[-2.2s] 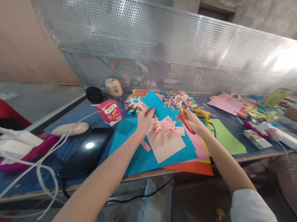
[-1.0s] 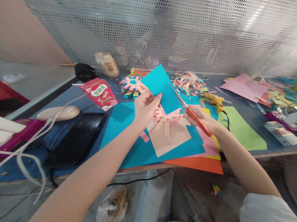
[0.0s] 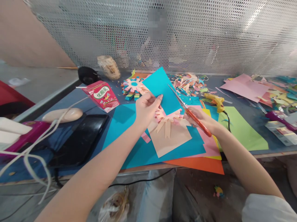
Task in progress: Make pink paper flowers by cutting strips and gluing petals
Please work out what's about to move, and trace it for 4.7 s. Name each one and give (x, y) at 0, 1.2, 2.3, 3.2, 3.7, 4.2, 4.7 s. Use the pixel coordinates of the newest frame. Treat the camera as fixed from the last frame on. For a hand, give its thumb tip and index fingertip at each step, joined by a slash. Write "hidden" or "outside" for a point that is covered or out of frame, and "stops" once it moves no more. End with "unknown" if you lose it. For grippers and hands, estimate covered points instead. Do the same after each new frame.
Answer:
small blue paper piece: (162, 89) (162, 89) (167, 94) (171, 98) (171, 101) (172, 102) (157, 87)
left hand: (162, 96)/(156, 104) (163, 97)/(155, 105) (167, 100)/(156, 108) (173, 104)/(162, 111) (174, 107)/(164, 113) (174, 109)/(164, 114) (159, 94)/(153, 99)

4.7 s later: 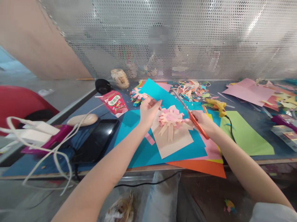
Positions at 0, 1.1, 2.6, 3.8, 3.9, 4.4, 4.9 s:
left hand: (162, 101)/(157, 105) (162, 100)/(156, 104) (162, 100)/(156, 104) (164, 100)/(158, 105) (165, 101)/(159, 106) (165, 102)/(160, 107) (168, 104)/(161, 108)
right hand: (181, 120)/(193, 121) (182, 125)/(190, 123) (183, 126)/(191, 123) (181, 125)/(192, 124) stops

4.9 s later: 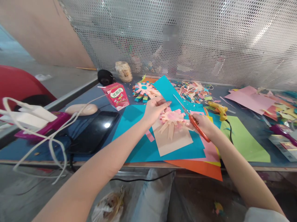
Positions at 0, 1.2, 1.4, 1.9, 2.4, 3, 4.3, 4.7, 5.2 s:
orange-handled scissors: (190, 117) (190, 116) (190, 116) (190, 117) (191, 116) (191, 115) (215, 104) (204, 108) (202, 106)
small blue paper piece: (168, 92) (172, 95) (172, 95) (175, 98) (178, 102) (180, 103) (175, 105) (172, 102) (172, 100)
left hand: (172, 103)/(164, 106) (173, 102)/(169, 108) (173, 103)/(170, 108) (175, 104)/(171, 111) (180, 107)/(173, 114) (183, 111)/(176, 117) (163, 109)/(171, 103) (163, 105)/(172, 102) (165, 104)/(172, 101)
right hand: (183, 124)/(194, 124) (182, 124)/(194, 124) (181, 124)/(193, 124) (181, 123)/(193, 124) (182, 121)/(192, 124) (183, 121)/(192, 124) (210, 100)/(207, 109) (196, 105)/(201, 113) (194, 106)/(201, 114)

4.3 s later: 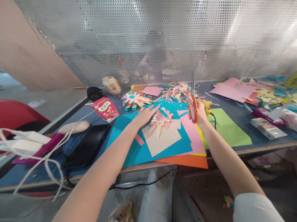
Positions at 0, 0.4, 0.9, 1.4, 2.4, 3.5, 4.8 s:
orange-handled scissors: (194, 101) (185, 105) (184, 104) (183, 104) (178, 108) (184, 104) (180, 108)
small blue paper piece: (162, 107) (160, 105) (159, 103) (160, 97) (162, 104) (165, 108) (155, 104)
left hand: (151, 113)/(159, 106) (151, 109)/(160, 105) (154, 108)/(159, 104) (158, 102)/(157, 98) (167, 113)/(165, 115) (168, 113)/(167, 114) (156, 104)/(153, 106)
right hand: (187, 97)/(189, 106) (178, 104)/(185, 111) (176, 105)/(185, 111) (175, 105)/(183, 110) (168, 118)/(174, 112) (172, 110)/(178, 109) (171, 113)/(178, 111)

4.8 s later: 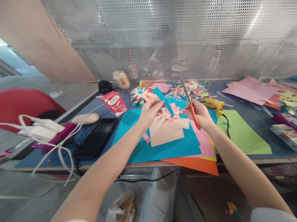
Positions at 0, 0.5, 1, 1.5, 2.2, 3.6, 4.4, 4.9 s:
orange-handled scissors: (191, 107) (191, 107) (196, 105) (187, 115) (185, 116) stops
small blue paper piece: (164, 101) (168, 103) (160, 97) (153, 90) (149, 90) (152, 93) (153, 92) (154, 94)
left hand: (165, 102)/(162, 103) (171, 107)/(170, 107) (174, 119)/(176, 119) (160, 97)/(157, 101) (159, 97)/(156, 101) (163, 101)/(160, 104) (163, 102)/(162, 104) (164, 103)/(164, 106)
right hand: (180, 112)/(188, 110) (178, 113)/(185, 109) (181, 112)/(190, 107) (181, 118)/(191, 118) (176, 121)/(187, 124) stops

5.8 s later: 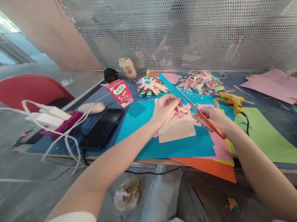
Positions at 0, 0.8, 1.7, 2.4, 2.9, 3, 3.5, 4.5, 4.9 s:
orange-handled scissors: (199, 112) (199, 112) (200, 113) (200, 113) (199, 112) (199, 112) (199, 112) (217, 84) (215, 80)
small blue paper piece: (171, 88) (174, 89) (175, 90) (175, 90) (175, 90) (175, 90) (179, 92) (176, 108) (178, 118)
left hand: (182, 98)/(180, 103) (179, 95)/(178, 103) (180, 94)/(178, 103) (178, 95)/(177, 102) (178, 95)/(177, 102) (178, 94)/(177, 102) (181, 97)/(179, 105) (175, 107)/(167, 110) (178, 118)/(173, 119)
right hand: (188, 115)/(201, 122) (188, 115)/(200, 121) (189, 116)/(203, 121) (189, 116)/(202, 121) (188, 115)/(201, 122) (188, 115)/(201, 121) (188, 114)/(201, 122) (207, 75)/(215, 78) (210, 81)/(221, 74)

